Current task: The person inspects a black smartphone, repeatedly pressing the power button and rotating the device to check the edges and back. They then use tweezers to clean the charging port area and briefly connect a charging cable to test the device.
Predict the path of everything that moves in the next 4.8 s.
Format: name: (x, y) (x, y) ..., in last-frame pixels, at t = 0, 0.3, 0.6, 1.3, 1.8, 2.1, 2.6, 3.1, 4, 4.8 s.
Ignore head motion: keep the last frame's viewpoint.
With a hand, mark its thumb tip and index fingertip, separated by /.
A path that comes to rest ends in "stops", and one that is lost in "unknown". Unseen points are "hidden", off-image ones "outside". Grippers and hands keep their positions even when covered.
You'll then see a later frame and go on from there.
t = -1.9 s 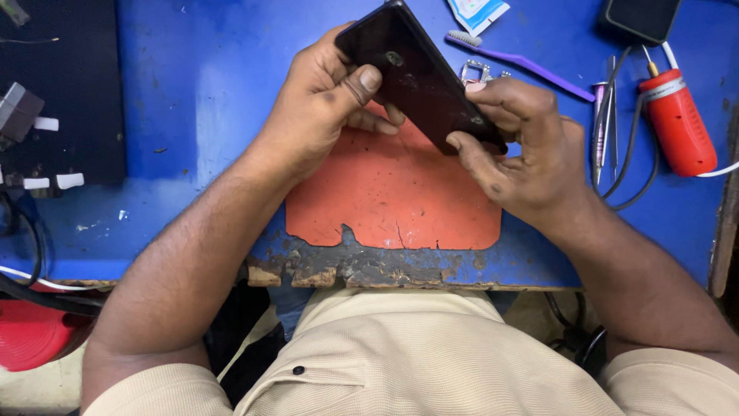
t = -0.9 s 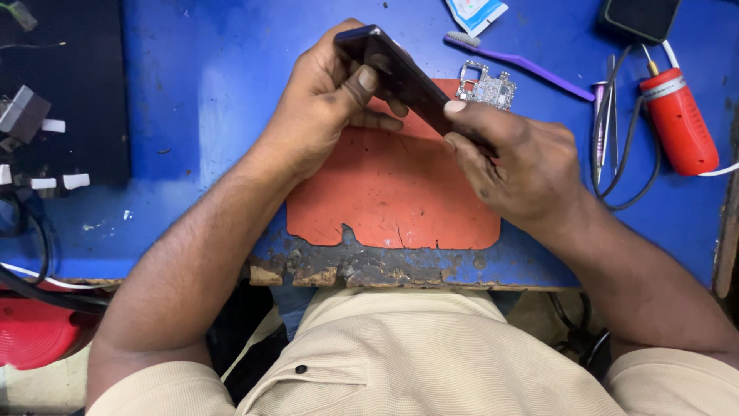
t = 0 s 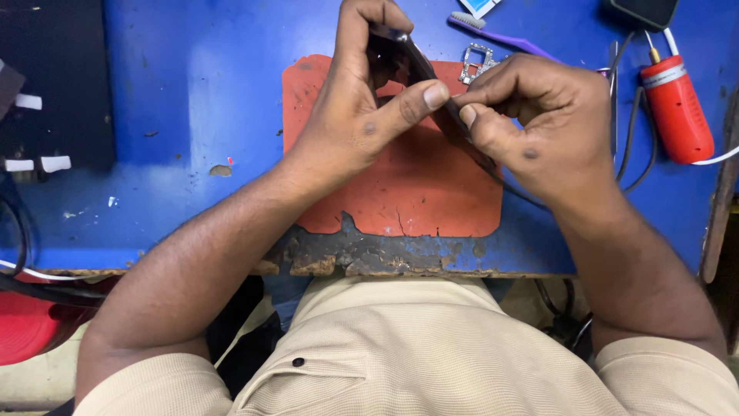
black smartphone with scuffed screen: (439, 110) (430, 88) (428, 85) (424, 74) (425, 76) (425, 76) (439, 92) (406, 60) (418, 45) (416, 65)
black charging cable: (647, 171) (643, 166) (642, 164) (656, 174) (662, 175) (662, 176) (662, 170) (660, 165) (656, 164) (649, 183)
left hand: (440, 95)/(397, 36) (445, 97)/(398, 30) (443, 90)/(397, 23) (395, 62)/(394, 3) (396, 60)/outside (377, 40)/outside (390, 74)/(396, 38) (345, 16)/(361, 1) (349, 54)/outside (386, 40)/outside
right hand: (468, 107)/(472, 108) (474, 113)/(475, 113) (470, 106)/(474, 109) (461, 120)/(459, 90) (460, 120)/(454, 86) (461, 118)/(455, 85) (473, 116)/(464, 73) (481, 103)/(476, 59) (496, 79)/(501, 42) (458, 127)/(487, 116)

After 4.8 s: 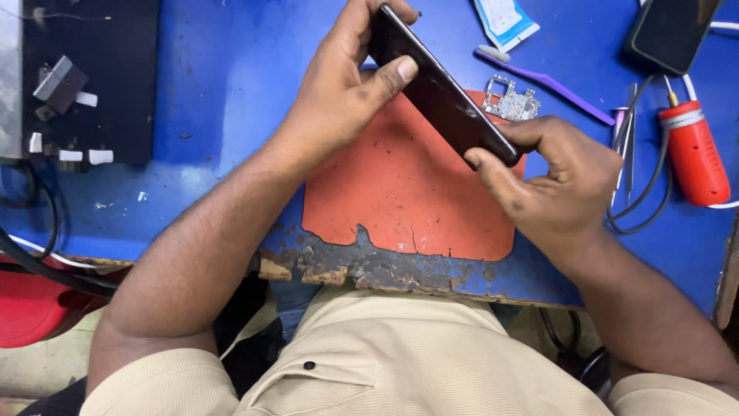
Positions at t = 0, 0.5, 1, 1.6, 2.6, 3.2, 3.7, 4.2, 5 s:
black smartphone with scuffed screen: (442, 90) (439, 111) (439, 111) (438, 115) (434, 110) (447, 107) (439, 109) (443, 107) (445, 105)
black charging cable: (658, 210) (645, 205) (645, 207) (646, 208) (665, 216) (659, 215) (653, 213) (631, 213) (627, 223)
left hand: (416, 66)/(405, 17) (433, 108)/(422, 44) (439, 106)/(426, 41) (436, 86)/(427, 50) (417, 78)/(398, 48) (418, 84)/(409, 62) (420, 77)/(414, 59) (424, 75)/(414, 47) (423, 76)/(417, 47)
right hand: (477, 149)/(505, 140) (441, 186)/(476, 161) (440, 187)/(473, 159) (434, 192)/(467, 167) (477, 160)/(488, 140) (467, 150)/(474, 124) (454, 148)/(474, 132) (459, 148)/(474, 106) (461, 143)/(482, 111)

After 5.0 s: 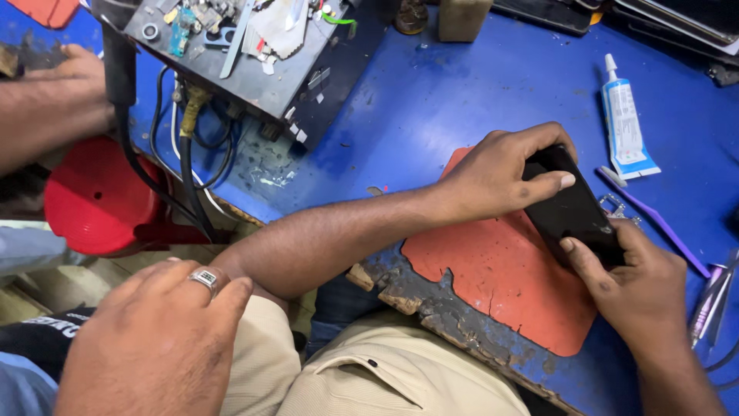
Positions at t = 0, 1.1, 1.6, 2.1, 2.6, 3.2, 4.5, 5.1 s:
black charging cable: (723, 361) outside outside outside outside outside outside outside
left hand: (569, 181)/(569, 160) (548, 166)/(577, 126) (566, 185)/(571, 139) (558, 190)/(558, 134) (567, 188)/(563, 142) (566, 184)/(553, 124) (546, 199)/(557, 130) (560, 182)/(554, 126)
right hand: (568, 243)/(592, 225) (572, 250)/(578, 229) (587, 258)/(575, 197) (557, 264)/(586, 217) (575, 253)/(587, 213) (554, 256)/(569, 210) (541, 253)/(601, 189) (539, 252)/(603, 178)

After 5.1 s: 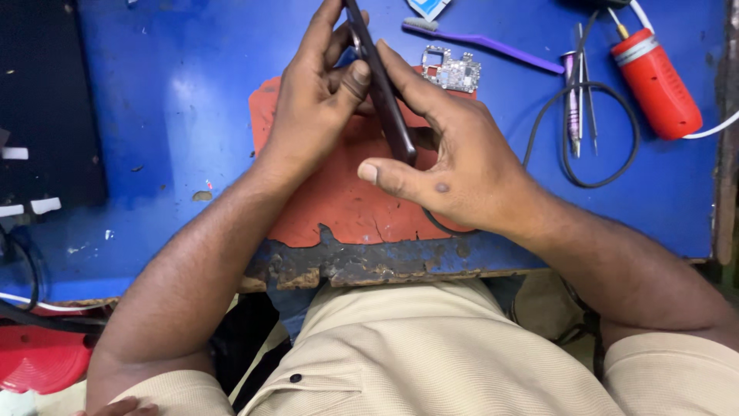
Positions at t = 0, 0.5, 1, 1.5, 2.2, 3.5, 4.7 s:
black smartphone with scuffed screen: (381, 83) (379, 76) (378, 78) (377, 79) (378, 79) (374, 80) (391, 63)
black charging cable: (626, 165) (620, 169) (617, 170) (616, 171) (616, 171) (628, 169) (637, 155)
left hand: (366, 65)/outside (364, 64)/outside (364, 67)/outside (363, 67)/outside (362, 66)/outside (349, 70)/(332, 7) (344, 57)/(331, 26)
right hand: (368, 174)/(382, 42) (373, 163)/(381, 43) (370, 164)/(378, 42) (369, 164)/(377, 44) (370, 163)/(380, 42) (402, 150)/(420, 138) (458, 76)/(457, 52)

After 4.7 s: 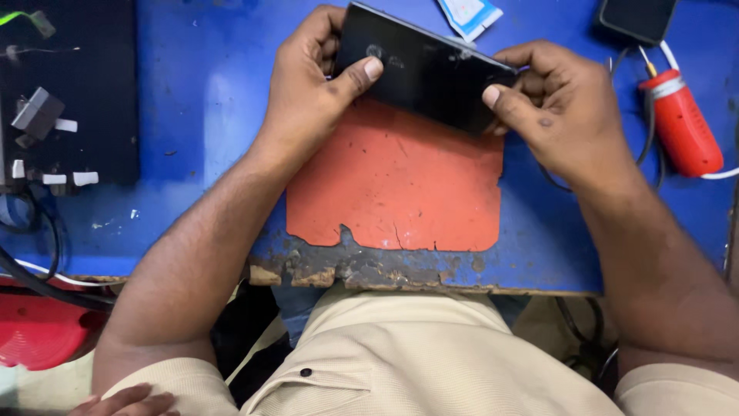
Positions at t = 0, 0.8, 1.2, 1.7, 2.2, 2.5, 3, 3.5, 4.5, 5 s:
black smartphone with scuffed screen: (425, 69) (419, 81) (427, 77) (428, 90) (423, 98) (422, 96) (430, 99) (428, 85) (428, 83) (424, 80)
black charging cable: (659, 179) (663, 171) (662, 173) (654, 182) (657, 180) (650, 179) (644, 180) (648, 175) (658, 167) (662, 167)
left hand: (381, 59)/(372, 28) (380, 43)/(381, 38) (381, 44)/(385, 25) (363, 52)/(388, 25) (347, 47)/(383, 29) (346, 46)/(384, 32) (352, 49)/(387, 45) (346, 48)/(382, 18) (375, 86)/outside (372, 75)/outside
right hand: (489, 88)/(490, 65) (480, 108)/(482, 89) (477, 109)/(489, 95) (465, 138)/(485, 123) (461, 146)/(481, 132) (458, 142)/(480, 128) (457, 140)/(479, 126) (468, 123)/(488, 108) (482, 107)/(478, 73) (496, 109)/(478, 68)

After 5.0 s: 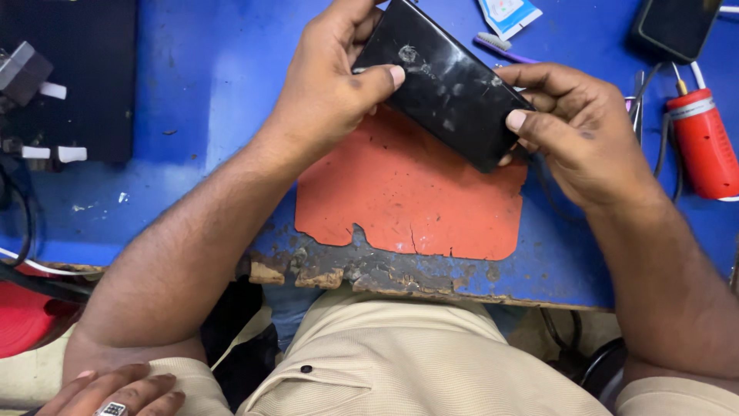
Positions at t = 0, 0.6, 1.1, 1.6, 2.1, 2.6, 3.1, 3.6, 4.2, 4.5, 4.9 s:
black smartphone with scuffed screen: (445, 86) (441, 90) (440, 91) (441, 92) (437, 89) (435, 88) (431, 87) (429, 81) (441, 76) (450, 75) (457, 75)
left hand: (393, 76)/outside (394, 78)/outside (391, 77)/outside (388, 76)/outside (379, 73)/outside (378, 76)/outside (380, 76)/outside (383, 62)/(380, 15) (366, 60)/outside (375, 57)/outside (384, 57)/outside
right hand: (513, 121)/(498, 79) (512, 122)/(495, 80) (522, 115)/(497, 82) (545, 89)/(499, 69) (556, 89)/(509, 60) (556, 93)/(506, 58) (544, 91)/(502, 61) (496, 127)/(482, 87) (507, 123)/(493, 83) (518, 122)/(495, 55) (517, 120)/(493, 53)

